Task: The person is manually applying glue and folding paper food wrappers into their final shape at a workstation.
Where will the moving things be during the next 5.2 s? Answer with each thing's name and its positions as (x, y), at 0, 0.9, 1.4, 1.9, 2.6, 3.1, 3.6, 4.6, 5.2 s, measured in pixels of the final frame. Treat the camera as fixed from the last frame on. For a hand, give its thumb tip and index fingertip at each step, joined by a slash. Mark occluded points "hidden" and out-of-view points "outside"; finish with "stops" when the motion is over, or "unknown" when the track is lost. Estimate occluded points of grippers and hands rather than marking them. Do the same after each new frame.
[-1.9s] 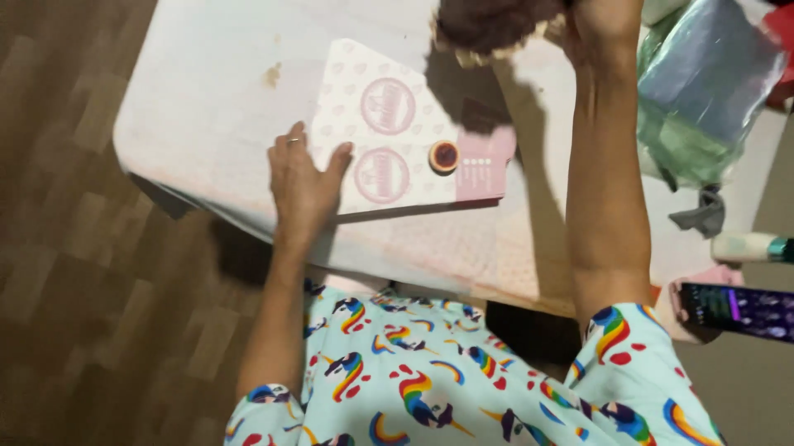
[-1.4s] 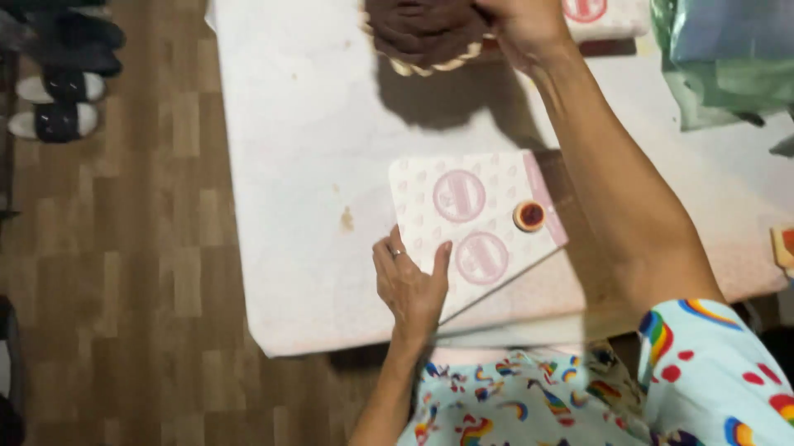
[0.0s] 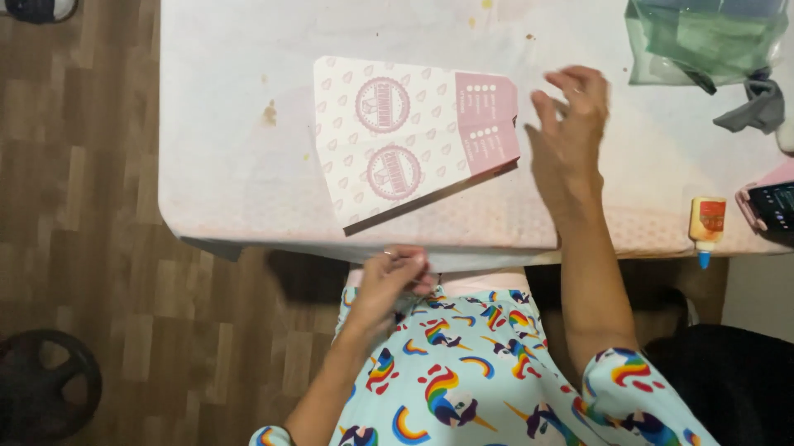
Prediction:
stack of pink and white paper wrappers: (409, 136) (405, 141) (403, 154) (403, 219) (395, 242) (408, 243) (409, 242) (413, 254) (400, 252)
single shawarma paper wrapper: hidden hidden hidden hidden hidden (487, 266) (606, 295) (411, 246) (398, 243)
left hand: (424, 260)/(427, 256) (475, 239)/(489, 251) (464, 232)/(483, 248) (426, 282)/(417, 267) (380, 307)/(369, 294) (385, 306)/(370, 293) (381, 312)/(368, 294) (400, 326)/(379, 300) (385, 320)/(377, 298)
right hand: (542, 97)/(540, 79) (445, 112)/(485, 96) (449, 152)/(499, 137) (459, 269)/(469, 247) (458, 246)/(450, 238) (504, 239)/(497, 235) (687, 269)/(687, 265) (462, 277)/(474, 277) (444, 180)/(450, 160)

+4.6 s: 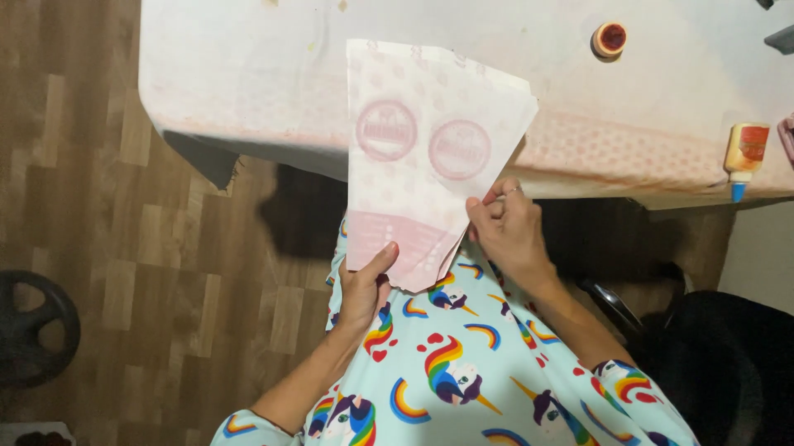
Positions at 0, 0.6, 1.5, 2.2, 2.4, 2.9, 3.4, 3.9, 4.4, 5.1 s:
stack of pink and white paper wrappers: (424, 164) (412, 160) (457, 36) (514, 39) (517, 37) (509, 68) (506, 77) (543, 66) (547, 65) (548, 57)
single shawarma paper wrapper: (422, 161) (407, 157) (476, 66) (507, 82) (508, 81) (509, 68) (506, 77) (542, 67) (546, 66) (547, 59)
left hand: (405, 244)/(383, 221) (388, 238)/(380, 221) (370, 139)/(342, 89) (417, 88)/(388, 40) (415, 87)/(386, 43) (442, 68)/(423, 56) (441, 77)/(425, 68) (482, 63)/(438, 50) (477, 108)/(481, 112) (478, 121)/(474, 121)
right hand: (473, 201)/(486, 202) (464, 85)/(471, 67) (532, 101)/(549, 67) (552, 97)/(592, 44) (560, 109)/(606, 42) (575, 83)/(583, 64) (565, 88)/(571, 80) (601, 83)/(612, 81) (603, 82)/(619, 86) (567, 136)/(567, 131)

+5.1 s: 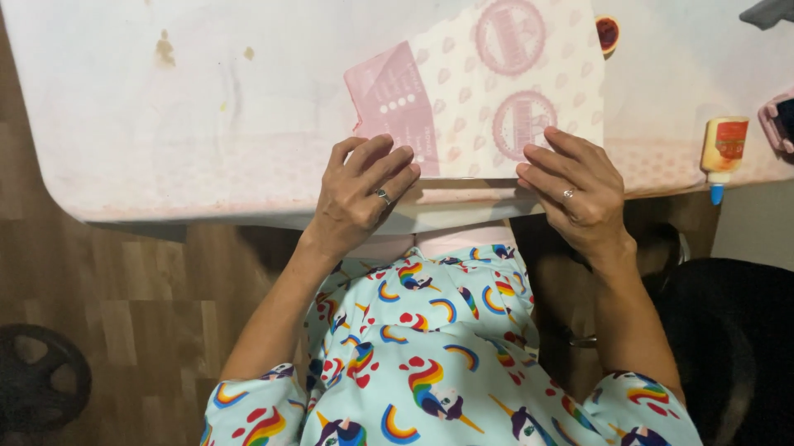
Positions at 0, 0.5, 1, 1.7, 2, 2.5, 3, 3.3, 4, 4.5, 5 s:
left hand: (417, 172)/(413, 172) (408, 177)/(408, 175) (409, 180)/(402, 173) (342, 128)/(335, 90) (393, 180)/(393, 175) (398, 182)/(400, 177) (398, 177)/(395, 175) (401, 173)/(404, 171) (411, 172)/(403, 172) (410, 166)/(401, 167) (413, 166)/(400, 167)
right hand: (518, 173)/(517, 169) (517, 173)/(517, 169) (453, 179)/(452, 175) (455, 178)/(458, 179) (454, 176)/(452, 174) (454, 176)/(454, 174) (455, 174)/(454, 176) (455, 172)/(455, 174) (456, 170)/(458, 170) (457, 165)/(462, 168) (456, 162)/(467, 168)

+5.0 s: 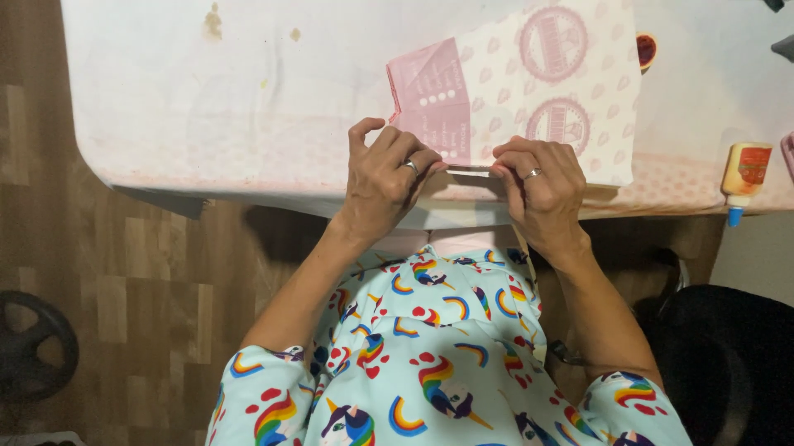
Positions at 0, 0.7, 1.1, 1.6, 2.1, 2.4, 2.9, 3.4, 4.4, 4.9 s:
left hand: (448, 160)/(433, 160) (439, 157)/(431, 157) (440, 156)/(430, 158) (436, 159)/(428, 162) (422, 161)/(417, 163) (416, 160)/(410, 159) (420, 149)/(407, 159) (417, 151)/(385, 141) (447, 185)/(482, 161) (461, 190)/(504, 164)
right hand: (491, 160)/(500, 167) (479, 161)/(486, 162) (462, 171)/(470, 170) (464, 168)/(472, 169) (469, 168)/(476, 170) (471, 163)/(480, 166) (473, 154)/(484, 154) (474, 159)/(485, 154) (505, 161)/(513, 156) (523, 166)/(534, 161)

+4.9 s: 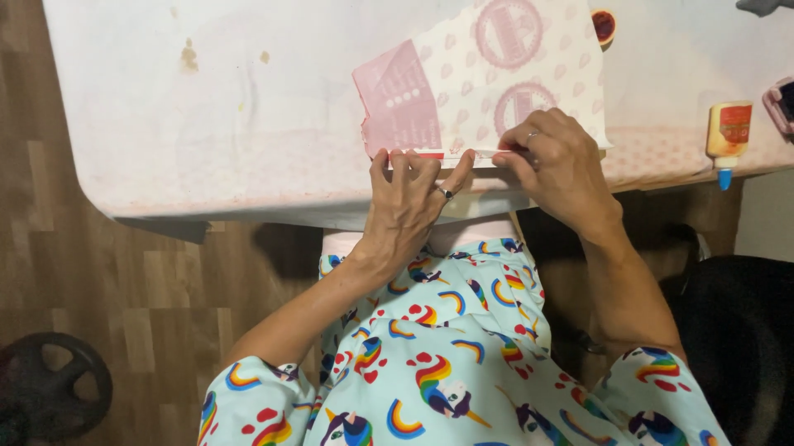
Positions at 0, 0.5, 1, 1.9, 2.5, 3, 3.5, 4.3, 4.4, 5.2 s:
small round cream jar with dark red top: (603, 27) (603, 27) (603, 27) (603, 27) (603, 27) (544, 146) (548, 152) (522, 154) (462, 154) (432, 150)
left hand: (439, 183)/(474, 152) (445, 205)/(486, 151) (432, 184)/(496, 148) (421, 184)/(495, 146) (428, 179)/(502, 149) (433, 179)/(504, 149) (432, 178)/(504, 150) (418, 176)/(443, 152) (433, 179)/(441, 152) (459, 175)/(443, 145)
right hand: (497, 153)/(506, 146) (502, 151)/(511, 143) (530, 149)/(538, 146) (551, 141)/(575, 142) (630, 54)/(634, 47) (527, 164)/(538, 157) (530, 164)/(540, 152) (507, 168)/(517, 146) (447, 172)/(453, 146) (475, 169)/(478, 156)

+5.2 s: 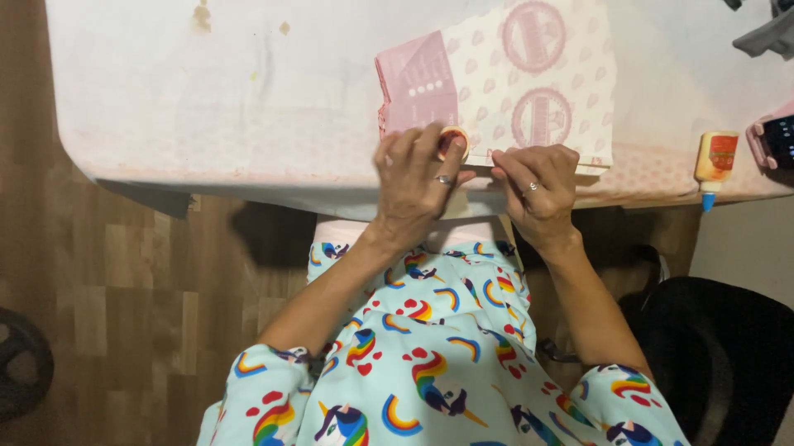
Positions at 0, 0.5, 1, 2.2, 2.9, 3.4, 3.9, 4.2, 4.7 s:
small round cream jar with dark red top: (452, 142) (383, 136) (378, 132) (331, 120) stops
single shawarma paper wrapper: (501, 84) (502, 84) (501, 84) (501, 83) (498, 76) (490, 87) (486, 82) (502, 101) (503, 107)
left hand: (475, 171)/(463, 138) (399, 147)/(389, 132) (388, 138)/(381, 129) (447, 122)/(441, 123) (456, 168)/(447, 148) (469, 163)/(449, 134) (465, 163)/(448, 133) (464, 166)/(449, 137) (449, 154)/(447, 141)
right hand: (489, 167)/(494, 154) (495, 157)/(499, 151) (491, 159)/(496, 154) (495, 146)/(500, 149) (495, 136)/(495, 141) (492, 16)/(498, 8) (501, 8)/outside (477, 122)/(486, 123) (474, 136)/(478, 138)

